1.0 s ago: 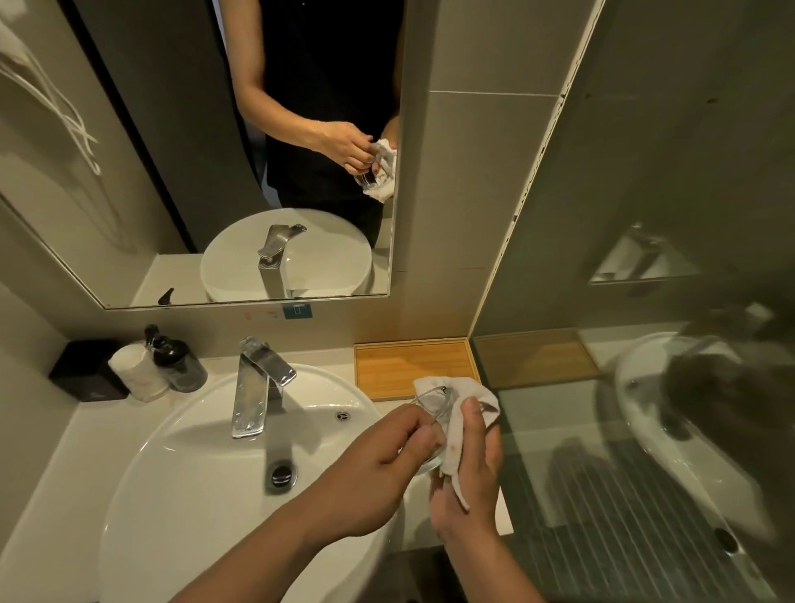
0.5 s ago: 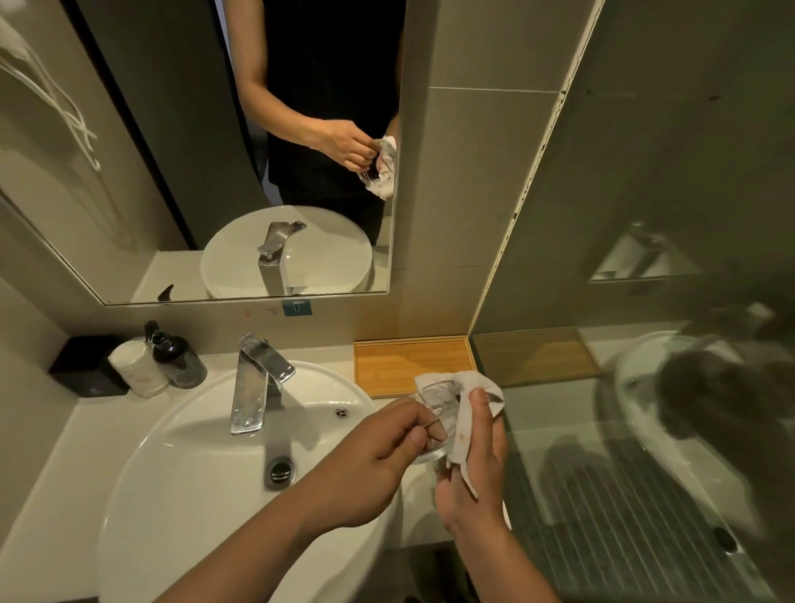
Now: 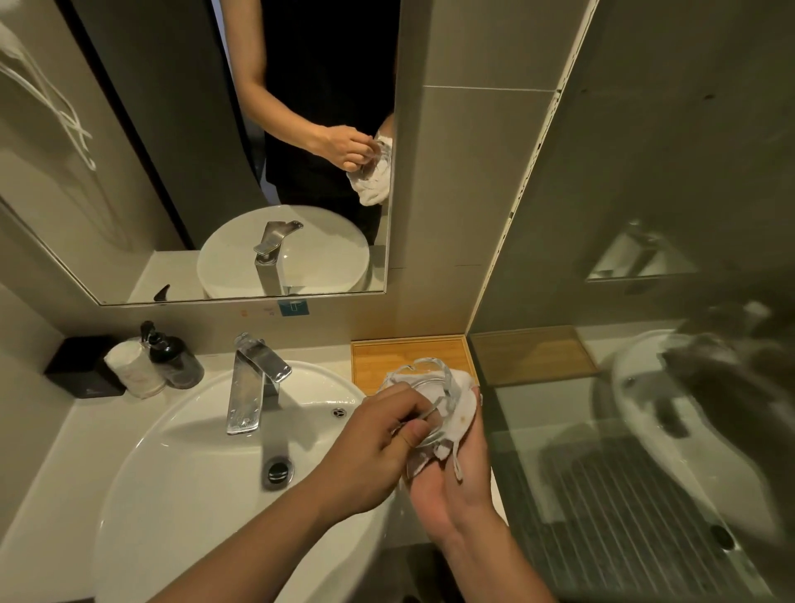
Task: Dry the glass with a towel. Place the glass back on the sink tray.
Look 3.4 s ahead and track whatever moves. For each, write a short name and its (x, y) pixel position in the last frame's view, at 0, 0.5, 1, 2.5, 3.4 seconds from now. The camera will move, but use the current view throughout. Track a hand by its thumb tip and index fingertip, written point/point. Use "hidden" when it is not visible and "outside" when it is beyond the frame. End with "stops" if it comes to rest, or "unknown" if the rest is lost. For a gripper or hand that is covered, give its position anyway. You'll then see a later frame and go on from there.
clear glass ashtray: (420, 400) (408, 377) (402, 384) (427, 341) (418, 356)
small white towel: (447, 420) (427, 448) (451, 440) (447, 458) hidden
left hand: (426, 419)/(435, 425) (419, 400)/(415, 405) (399, 394)/(401, 400) (398, 326)/(405, 328) (396, 350)/(401, 354)
right hand: (470, 388)/(418, 378) (445, 403)/(409, 397) (440, 447)/(439, 411) (453, 344)/(446, 343) (436, 353)/(434, 352)

